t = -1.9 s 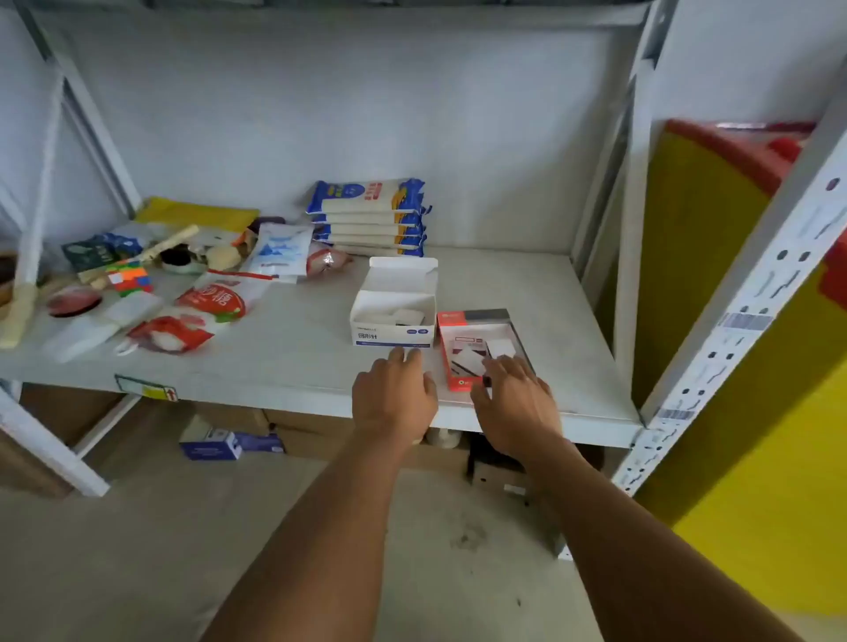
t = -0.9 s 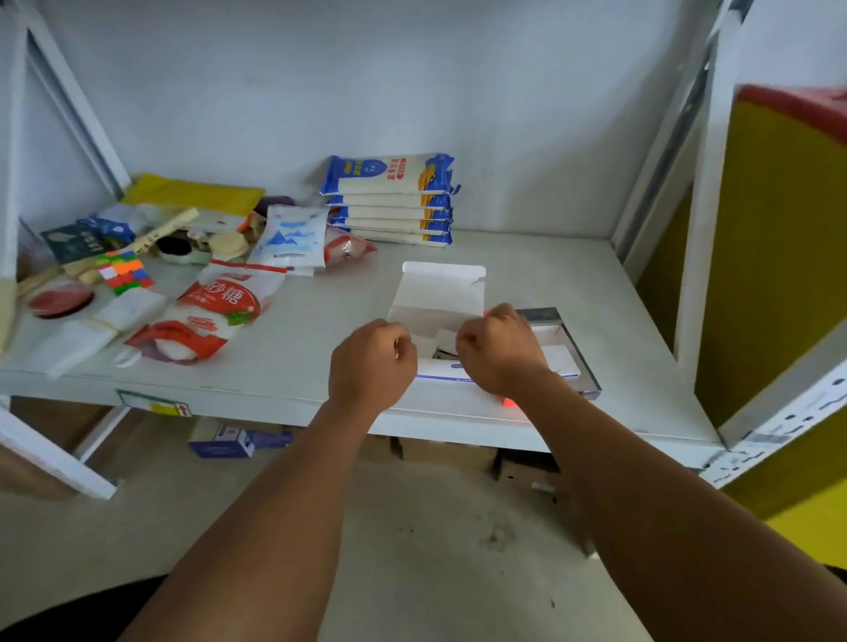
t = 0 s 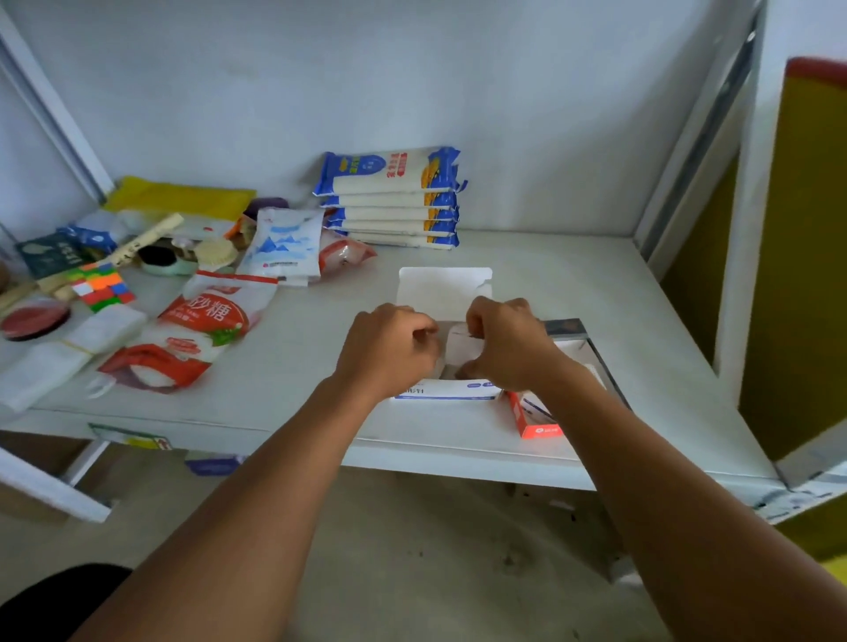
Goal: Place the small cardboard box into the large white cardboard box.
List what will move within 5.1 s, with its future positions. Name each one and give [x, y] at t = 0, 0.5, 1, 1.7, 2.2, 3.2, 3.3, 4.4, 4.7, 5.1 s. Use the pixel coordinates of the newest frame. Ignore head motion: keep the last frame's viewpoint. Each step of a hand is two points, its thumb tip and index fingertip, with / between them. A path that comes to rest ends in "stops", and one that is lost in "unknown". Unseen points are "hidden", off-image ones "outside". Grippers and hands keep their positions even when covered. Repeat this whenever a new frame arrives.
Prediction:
small white and blue box: [463, 348] [452, 335] [441, 327] [434, 316] [422, 337] [423, 351] stops
small white and blue box: [431, 365] [431, 365] [431, 365] hidden hidden [420, 366] [421, 367] [462, 330] [463, 332] [464, 351]
left hand: [436, 336]/[438, 339] [442, 340]/[448, 320] [439, 343]/[430, 309] [444, 333]/[418, 332] [407, 333]/[410, 321] [400, 340]/[408, 341] [401, 339]/[408, 340] [460, 353]/[456, 304] [451, 349]/[458, 323] [430, 360]/[430, 339]
right hand: [456, 372]/[471, 334] [442, 350]/[453, 319] [450, 352]/[455, 311] [439, 315]/[450, 306] [423, 331]/[443, 322] [416, 380]/[429, 362] [419, 385]/[435, 365] [473, 353]/[475, 311] [476, 349]/[478, 313] [473, 361]/[493, 332]

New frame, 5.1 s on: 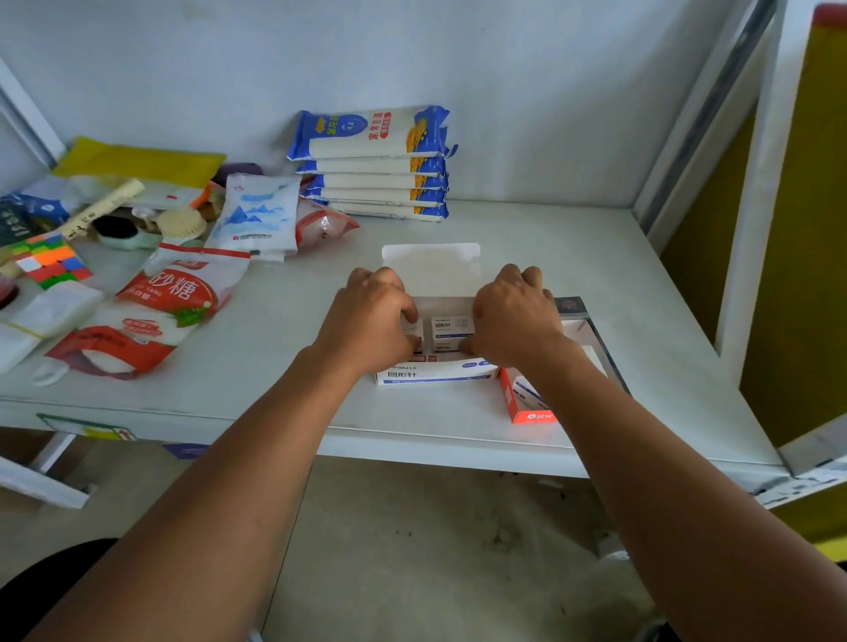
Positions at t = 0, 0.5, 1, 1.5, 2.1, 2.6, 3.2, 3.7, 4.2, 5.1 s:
large white cardboard box with lid: [435, 344] [432, 343] [437, 347] [458, 351] [458, 351] [458, 351] [458, 351] [458, 351] [458, 351] [440, 353]
small white and blue box: [529, 392] [529, 392] [529, 392] [529, 392] [529, 392] [529, 392] [539, 335] [480, 309] [420, 334] [406, 363]
small red and white box: [430, 357] [430, 357] [418, 361] [474, 327] [543, 313] [530, 332] hidden hidden hidden hidden
left hand: [415, 341]/[415, 319] [407, 337]/[412, 323] [388, 325]/[408, 325] [454, 320]/[470, 318] [515, 310]/[526, 307] [504, 331]/[517, 334] [487, 328]/[496, 319] [479, 334]/[473, 299] [395, 300]/[396, 312] [385, 331]/[395, 314]
right hand: [462, 342]/[483, 310] [448, 330]/[453, 322] [415, 358]/[442, 356] [488, 314]/[484, 304] [557, 306]/[559, 303] [542, 337]/[554, 336] [539, 339]/[538, 321] [495, 338]/[489, 302] [436, 349]/[433, 311] [464, 318]/[463, 321]

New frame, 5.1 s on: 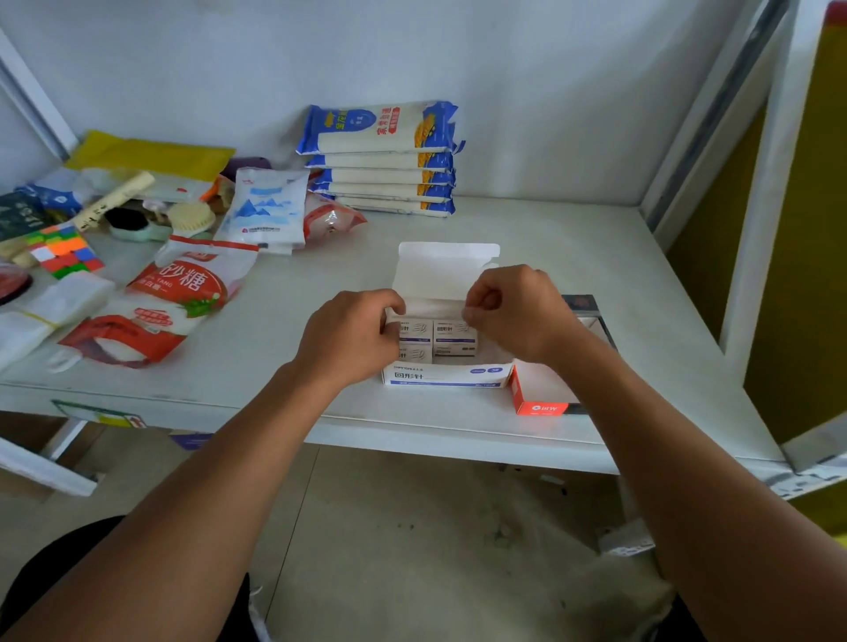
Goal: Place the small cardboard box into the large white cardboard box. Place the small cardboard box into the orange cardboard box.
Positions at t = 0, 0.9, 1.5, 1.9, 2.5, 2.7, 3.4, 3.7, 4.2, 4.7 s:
small white and blue box: hidden [585, 335] [471, 301] [448, 312] [457, 342] [457, 347] [449, 357] [452, 357] stops
left hand: [392, 323]/[402, 307] [465, 314]/[470, 319] [478, 314]/[455, 272] [444, 342]/[460, 298] [388, 310]/[399, 286] [398, 309]/[404, 291] [389, 322]/[400, 295] [394, 318]/[398, 293] [396, 284]/[378, 263] [373, 300]/[407, 290]
right hand: [470, 311]/[469, 314] [569, 370]/[572, 314] [454, 343]/[483, 286] [460, 335]/[459, 290] [472, 355]/[469, 317] [471, 362]/[469, 323] [459, 366]/[476, 352] [458, 357]/[475, 342] [489, 283]/[513, 264] [526, 288]/[493, 286]

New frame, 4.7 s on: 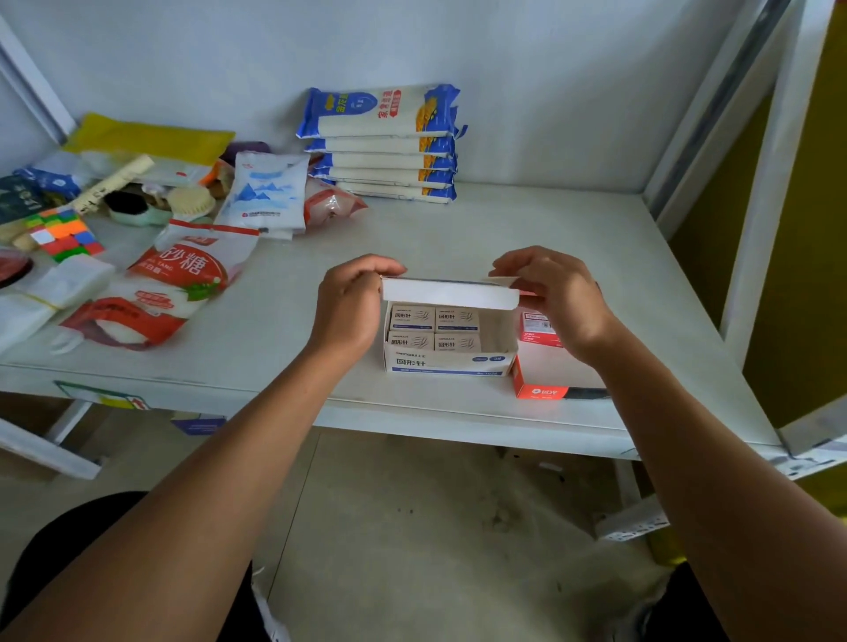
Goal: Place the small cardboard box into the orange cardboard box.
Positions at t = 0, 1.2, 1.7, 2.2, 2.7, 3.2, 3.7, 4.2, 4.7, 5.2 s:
small red and white box: hidden [579, 315] [608, 326] stops
small red and white box: [537, 327] [537, 327] [553, 351] [554, 303] [548, 314] [532, 317] [540, 318] [547, 342] [538, 325] [534, 309]
left hand: [374, 283]/[408, 273] [542, 343]/[549, 299] [547, 359]/[548, 323] [550, 314]/[558, 299] [527, 327]/[516, 302] [533, 360]/[506, 314] [533, 348]/[526, 307] [554, 363]/[517, 320] [523, 352]/[515, 293] [505, 345]/[499, 331]
right hand: [527, 272]/[494, 270] [548, 345]/[553, 317] [580, 338]/[579, 302] [560, 325]/[560, 292] [535, 331]/[527, 293] [540, 327]/[551, 310] [534, 333]/[557, 320] [556, 348]/[528, 319] [533, 337]/[546, 311] [548, 316]/[553, 316]

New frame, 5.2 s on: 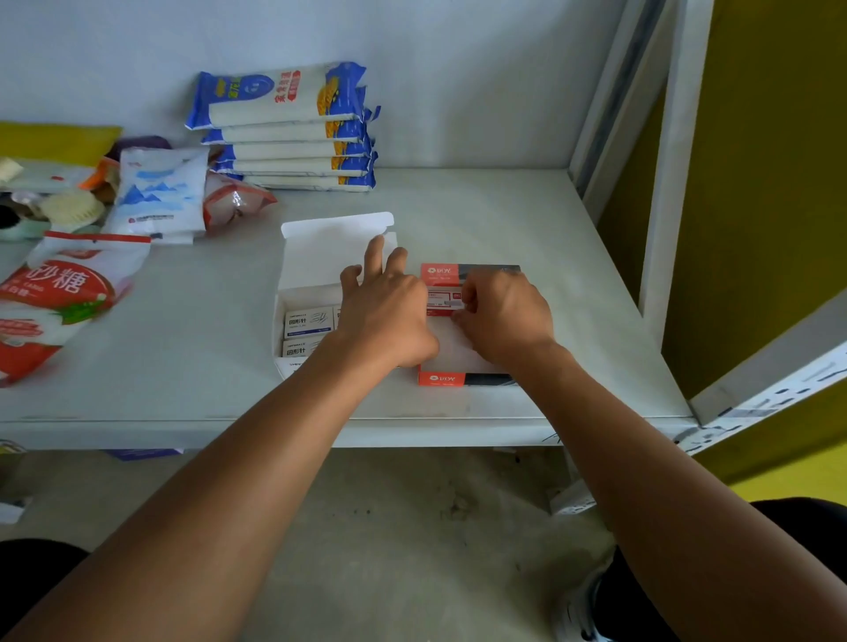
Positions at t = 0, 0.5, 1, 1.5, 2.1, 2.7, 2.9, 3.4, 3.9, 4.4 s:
orange and grey cardboard box: [474, 327] [481, 330] [481, 329] [482, 330] [491, 329] [492, 330] [492, 330] [493, 329] [493, 327] [482, 325]
small red and white box: [485, 322] [485, 322] [478, 311] [507, 309] [503, 312] [494, 280] [490, 301] [494, 306] [495, 301] [486, 303]
left hand: [417, 341]/[412, 327] [465, 347]/[458, 291] [487, 321]/[467, 304] [471, 313]/[463, 297] [462, 334]/[453, 306] [497, 295]/[477, 295] [500, 316]/[479, 300] [428, 317]/[434, 310] [449, 310]/[439, 300] [297, 253]/[259, 240]
right hand: [462, 306]/[467, 305] [473, 338]/[469, 310] [487, 334]/[485, 295] [512, 303]/[512, 286] [493, 321]/[502, 296] [476, 286]/[486, 303] [489, 318]/[482, 291] [498, 304]/[506, 282] [497, 306]/[506, 282] [499, 306]/[501, 270]

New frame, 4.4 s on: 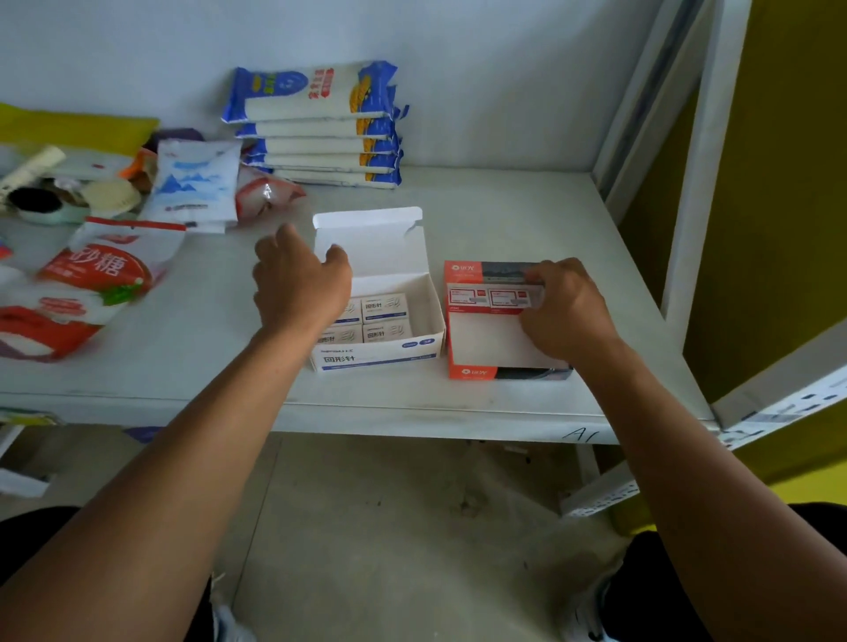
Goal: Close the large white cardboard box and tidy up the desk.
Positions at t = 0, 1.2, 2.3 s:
large white cardboard box with lid: [375, 318] [388, 319] [394, 293]
left hand: [329, 245]/[292, 231] [348, 310]/[350, 274] [390, 314]/[369, 271]
right hand: [522, 304]/[526, 269] [412, 320]/[415, 285] [503, 318]/[521, 296]

